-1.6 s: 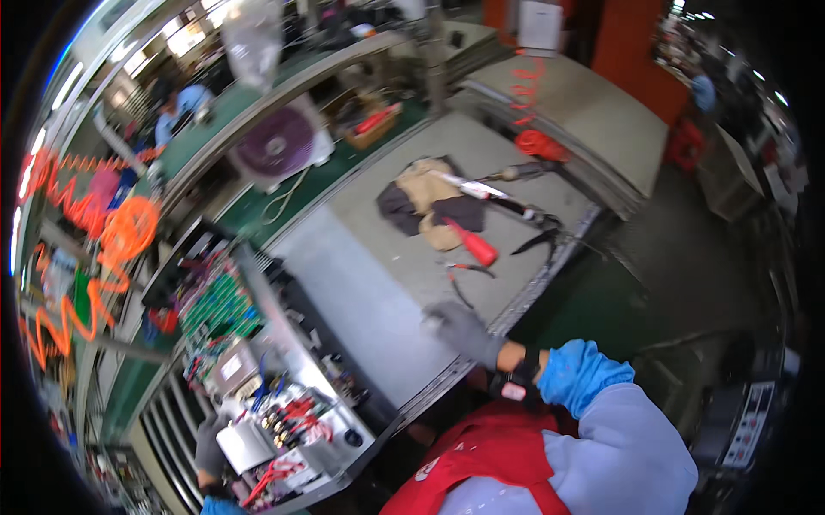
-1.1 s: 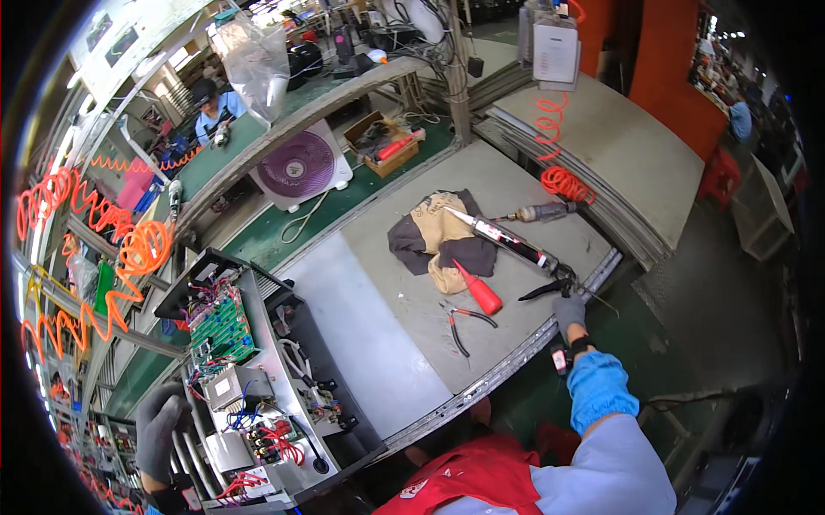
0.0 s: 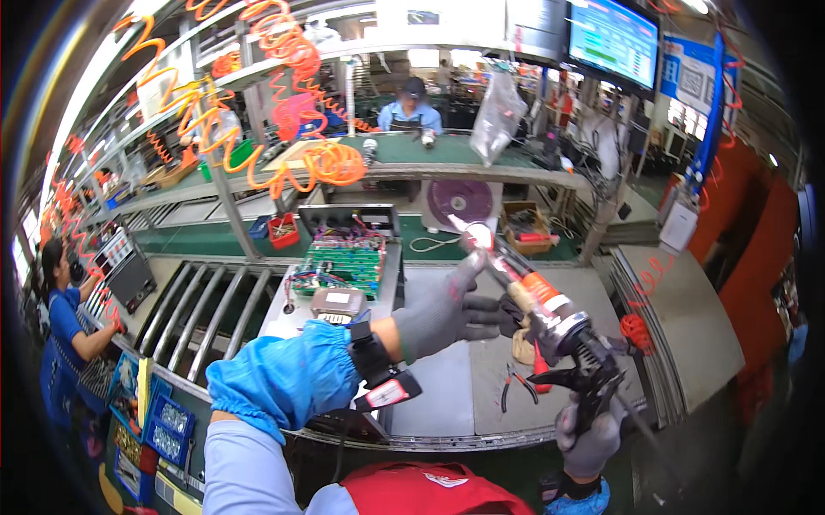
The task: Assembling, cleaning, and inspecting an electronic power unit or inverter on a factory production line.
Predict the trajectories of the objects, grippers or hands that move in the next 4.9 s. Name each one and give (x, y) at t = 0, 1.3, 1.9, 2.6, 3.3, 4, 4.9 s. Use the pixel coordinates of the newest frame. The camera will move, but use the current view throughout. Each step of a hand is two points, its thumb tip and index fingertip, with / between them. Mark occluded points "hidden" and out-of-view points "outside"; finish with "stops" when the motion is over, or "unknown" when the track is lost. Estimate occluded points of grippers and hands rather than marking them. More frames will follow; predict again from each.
caulking gun with sealant tube: (541, 303) (410, 291) (412, 287) (418, 289) (430, 297) (431, 302) (430, 304)
left hand: (482, 255)/(494, 287) (391, 234)/(393, 246) (389, 230)/(391, 241) (398, 232)/(402, 244) (415, 238)/(416, 251) (420, 242)/(420, 255) (421, 242)/(420, 255)
right hand: (609, 415)/(577, 389) (438, 363)/(436, 336) (437, 357)/(438, 336) (439, 367)/(442, 348) (444, 378)/(450, 356) (442, 377)/(450, 363) (444, 378)/(452, 364)

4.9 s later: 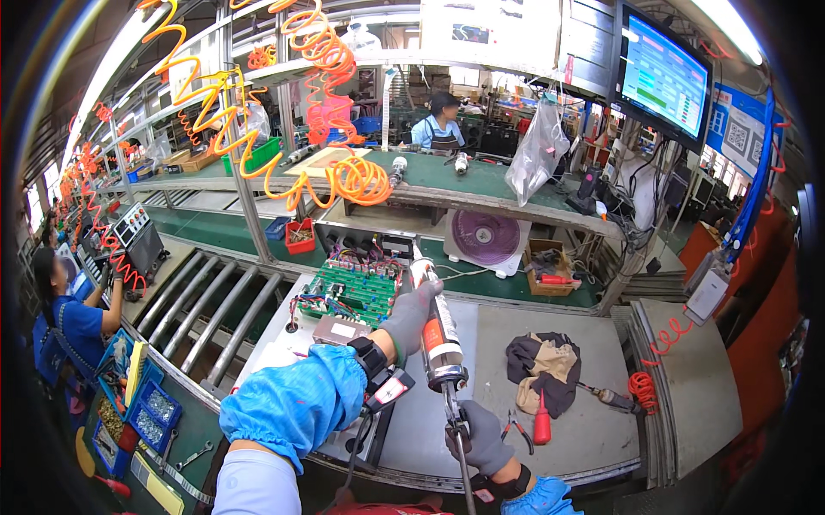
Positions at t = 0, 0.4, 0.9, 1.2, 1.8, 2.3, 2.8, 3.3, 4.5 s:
left hand: (440, 283)/(437, 295) (441, 285)/(437, 300) (430, 288)/(428, 301) (427, 288)/(426, 302) (425, 287)/(423, 295) (426, 288)/(421, 295) (433, 295)/(429, 303) (441, 297)/(434, 306) (443, 306)/(440, 312)
right hand: (441, 429)/(452, 415) (441, 428)/(452, 415) (438, 425)/(449, 404) (442, 430)/(449, 397) (443, 415)/(446, 389) (436, 414)/(444, 397) (437, 421)/(448, 405) (443, 427)/(451, 403) (437, 425)/(449, 410)

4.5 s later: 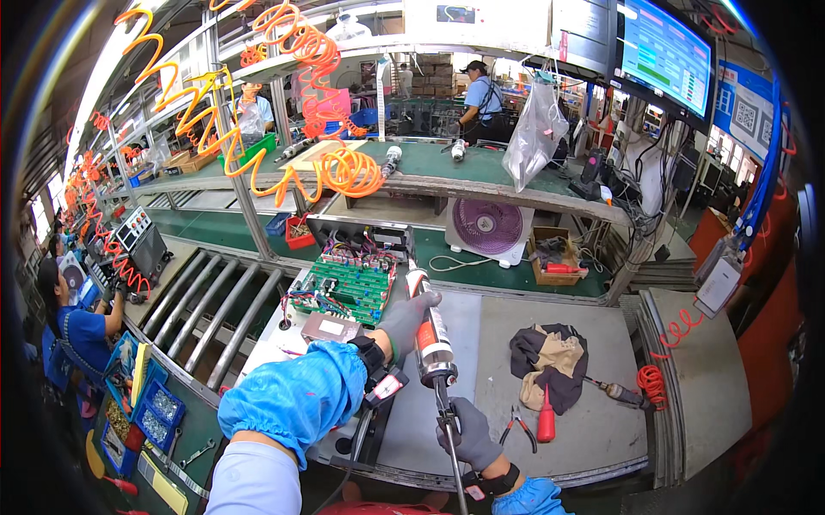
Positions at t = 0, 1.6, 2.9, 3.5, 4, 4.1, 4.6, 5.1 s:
caulking gun with sealant tube: (433, 345) (587, 423) (580, 413) stops
left hand: (438, 300)/(435, 306) (439, 290)/(451, 288) (193, 479)/(203, 478) (258, 513)/(270, 514) (256, 513)/(267, 514) (248, 512)/(257, 513) outside outside
right hand: (432, 424)/(444, 408) (601, 467)/(585, 483) (264, 482)/(262, 480) (256, 514)/outside outside outside (171, 472)/(175, 466) (178, 479)/(183, 476)

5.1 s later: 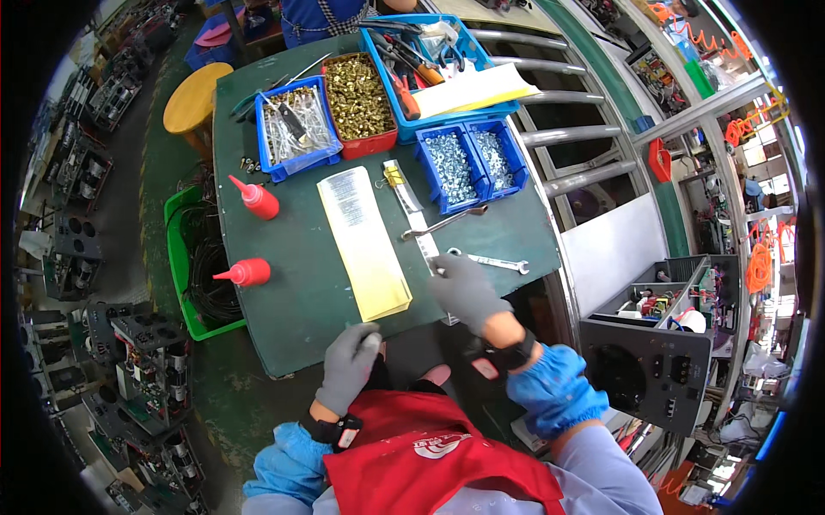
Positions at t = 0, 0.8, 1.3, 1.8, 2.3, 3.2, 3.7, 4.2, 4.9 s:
open gray power inverter unit: (657, 335) (657, 335) (657, 335) (657, 335) (657, 335) (657, 335) (657, 335) (695, 339) (688, 329)
metal tweezers: (432, 267) (447, 273) (458, 282) (626, 444) (650, 463) (674, 446) (687, 437) (714, 416) (727, 391)
small white barcode sticker: hidden hidden (454, 278) (633, 427) (658, 460) (671, 428) (676, 411) (696, 403) (737, 381)
right hand: (437, 279)/(439, 272) (456, 278)/(450, 273) (465, 286)/(456, 278) (621, 462)/(622, 448) (645, 465)/(646, 462) (677, 448)/(678, 445) (664, 420)/(661, 418) (698, 424)/(711, 421) (711, 398)/(724, 399)

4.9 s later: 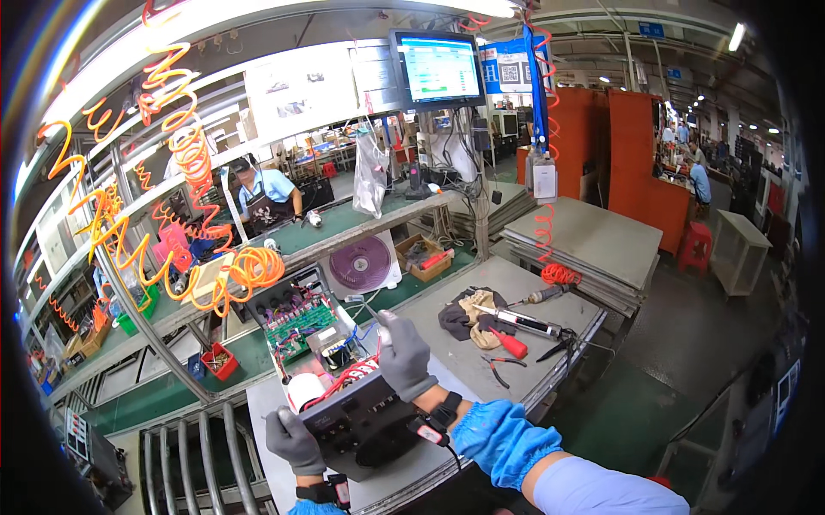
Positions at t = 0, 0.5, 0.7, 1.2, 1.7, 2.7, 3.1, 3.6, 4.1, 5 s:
metal tweezers: (373, 312) (381, 313) (384, 334) (393, 381) (393, 373) (443, 507) outside hidden hidden (430, 483)
small white barcode sticker: (355, 299) (363, 297) (386, 366) (375, 372) (375, 367) hidden hidden hidden hidden hidden
left hand: (280, 409)/(288, 416) (278, 400)/(284, 403) (315, 397)/(306, 386) (337, 386)/(328, 372) (347, 381)/(334, 366) (391, 474)/(368, 461) unknown
right hand: (389, 337)/(383, 313) (392, 331)/(386, 316) (416, 385)/(407, 374) (403, 390)/(393, 376) (406, 384)/(395, 369) (452, 504)/(439, 503) outside unknown

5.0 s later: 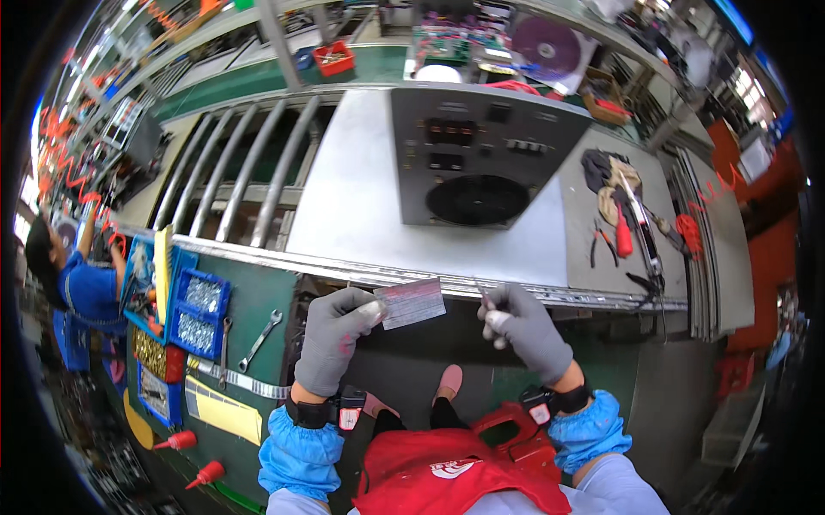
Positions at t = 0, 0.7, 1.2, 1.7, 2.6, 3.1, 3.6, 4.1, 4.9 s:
metal tweezers: (483, 295) (569, 214) (557, 178) (554, 177) (503, 276) (481, 311) (297, 396) (239, 388) hidden
translucent printed specification label: (411, 303) (520, 220) (515, 168) (515, 164) (508, 159) hidden hidden hidden hidden
left hand: (379, 305)/(383, 312) (496, 219)/(488, 215) (496, 168)/(486, 167) (494, 165)/(484, 165) (524, 183)/(533, 183) (417, 287)/(425, 276) (370, 510)/(375, 509) outside (277, 479)/(273, 477)
right hand: (486, 314)/(482, 308) (545, 222)/(546, 226) (537, 173)/(539, 173) (536, 171)/(538, 167) (558, 183)/(550, 176) (477, 324)/(472, 317) (315, 397)/(309, 394) (299, 435)/(292, 429) (262, 466)/(256, 461)

